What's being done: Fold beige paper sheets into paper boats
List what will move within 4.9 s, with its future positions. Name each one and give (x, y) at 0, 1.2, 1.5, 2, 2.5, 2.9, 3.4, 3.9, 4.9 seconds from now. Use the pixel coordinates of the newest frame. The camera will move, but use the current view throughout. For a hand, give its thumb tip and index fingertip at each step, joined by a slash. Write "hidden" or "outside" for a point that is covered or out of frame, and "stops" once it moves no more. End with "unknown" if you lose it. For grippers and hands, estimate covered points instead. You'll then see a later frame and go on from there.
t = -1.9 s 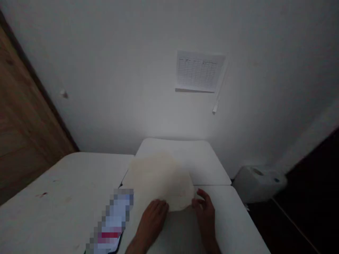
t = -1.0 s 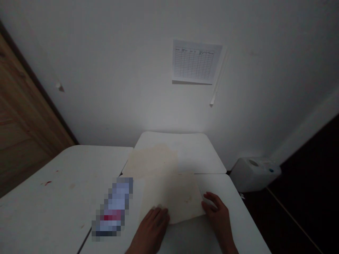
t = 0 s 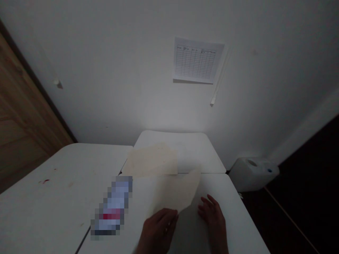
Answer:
beige paper sheet: (175, 196) (174, 210) (177, 210) (177, 210) (177, 209) (177, 208) (179, 208) (182, 207) (182, 201)
left hand: (174, 218)/(179, 218) (168, 229)/(173, 219) (170, 215)/(176, 197) (171, 219)/(172, 197) unknown
right hand: (207, 203)/(208, 196) (198, 215)/(193, 206) (199, 214)/(196, 205) (203, 212)/(203, 203) (209, 217)/(211, 210) (211, 222)/(211, 208) (211, 216)/(212, 206) (213, 216)/(213, 214) (214, 209)/(215, 211)

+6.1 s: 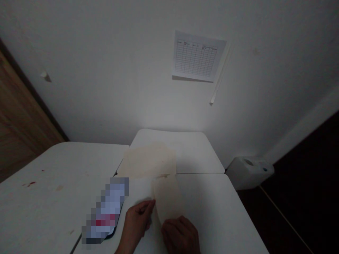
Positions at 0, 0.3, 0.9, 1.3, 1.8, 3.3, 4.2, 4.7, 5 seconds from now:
beige paper sheet: (169, 205) (169, 206) (167, 209) (169, 214) (179, 200) (178, 218) stops
left hand: (158, 200)/(156, 206) (158, 200)/(156, 207) (152, 200)/(153, 204) (156, 202)/(157, 202) (151, 198)/(150, 204) (166, 193)/(164, 193) stops
right hand: (167, 227)/(164, 231) (159, 235)/(159, 234) (189, 210)/(184, 196) (178, 217)/(178, 207) (188, 197)/(186, 192) (183, 199)/(186, 191) stops

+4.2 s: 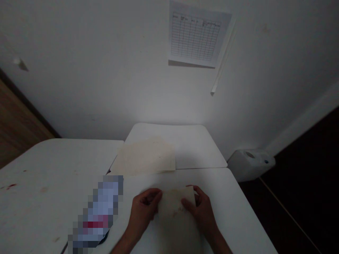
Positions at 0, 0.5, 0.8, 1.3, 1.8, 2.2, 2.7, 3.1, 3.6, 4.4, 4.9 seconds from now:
left hand: (163, 193)/(162, 195) (163, 192)/(162, 194) (163, 193)/(161, 194) (162, 193)/(161, 196) (164, 194)/(163, 197) (163, 193)/(163, 196) (163, 192)/(163, 196) (160, 190)/(161, 191) (159, 189)/(160, 193) (159, 189)/(162, 187) (159, 194)/(162, 190)
right hand: (183, 200)/(186, 189) (183, 200)/(187, 189) (183, 200)/(187, 189) (186, 195)/(187, 192) (190, 192)/(192, 201) (191, 191)/(189, 195) (192, 192)/(191, 193) (189, 190)/(190, 194) (190, 190)/(189, 187) (189, 194)/(186, 192) (190, 198)/(186, 192)

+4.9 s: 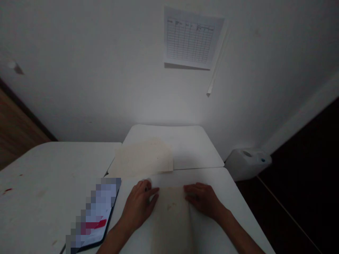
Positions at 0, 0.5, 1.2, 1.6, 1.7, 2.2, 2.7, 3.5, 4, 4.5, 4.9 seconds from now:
beige paper sheet: (172, 219) (172, 219) (172, 219) (172, 219) (172, 220) (173, 221) (173, 222) (171, 222) (169, 226) (175, 226) (176, 225)
left hand: (157, 195)/(160, 190) (155, 197)/(158, 189) (156, 199)/(158, 189) (157, 200)/(158, 189) (157, 200)/(158, 189) (157, 199)/(158, 189) outside/(166, 241) unknown
right hand: (187, 198)/(184, 192) (188, 205)/(184, 193) (188, 211)/(189, 213) (191, 222)/(187, 209) (192, 233)/(186, 207) outside/(187, 206) outside/(187, 206) (196, 251)/(189, 242) (193, 238)/(191, 216) (187, 203)/(191, 210) (186, 198)/(186, 205)

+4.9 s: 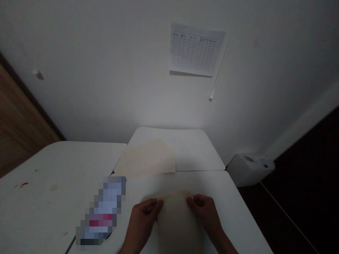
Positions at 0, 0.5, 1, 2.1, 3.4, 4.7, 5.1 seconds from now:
left hand: (164, 200)/(165, 208) (162, 197)/(161, 201) (161, 198)/(162, 201) (161, 191)/(162, 193) (158, 194)/(159, 195) (157, 210)/(162, 194) (156, 215)/(161, 193)
right hand: (187, 198)/(187, 206) (188, 200)/(187, 207) (188, 199)/(188, 205) (186, 193)/(187, 198) (188, 201)/(185, 199) (192, 233)/(185, 205) (192, 238)/(187, 222)

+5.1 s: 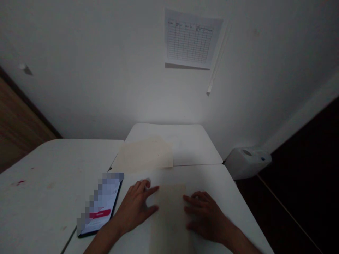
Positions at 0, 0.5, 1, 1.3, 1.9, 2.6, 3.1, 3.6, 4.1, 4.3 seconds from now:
beige paper sheet: (171, 217) (173, 218) (173, 215) (178, 216) (176, 214) (168, 214) (166, 214) (166, 215) (169, 215) (169, 216)
left hand: (154, 208)/(159, 187) (156, 220)/(163, 194) (174, 241)/(180, 206) (173, 230)/(178, 214) (162, 224)/(168, 201) (155, 245)/(165, 200) (158, 246)/(166, 200) (157, 244)/(165, 199) stops
right hand: (189, 228)/(184, 214) outside/(185, 211) outside/(186, 210) (190, 211)/(184, 199) (185, 197)/(178, 191) (171, 201)/(166, 193) (171, 205)/(161, 191) (171, 203)/(163, 192) (186, 200)/(180, 189) (194, 200)/(187, 189)

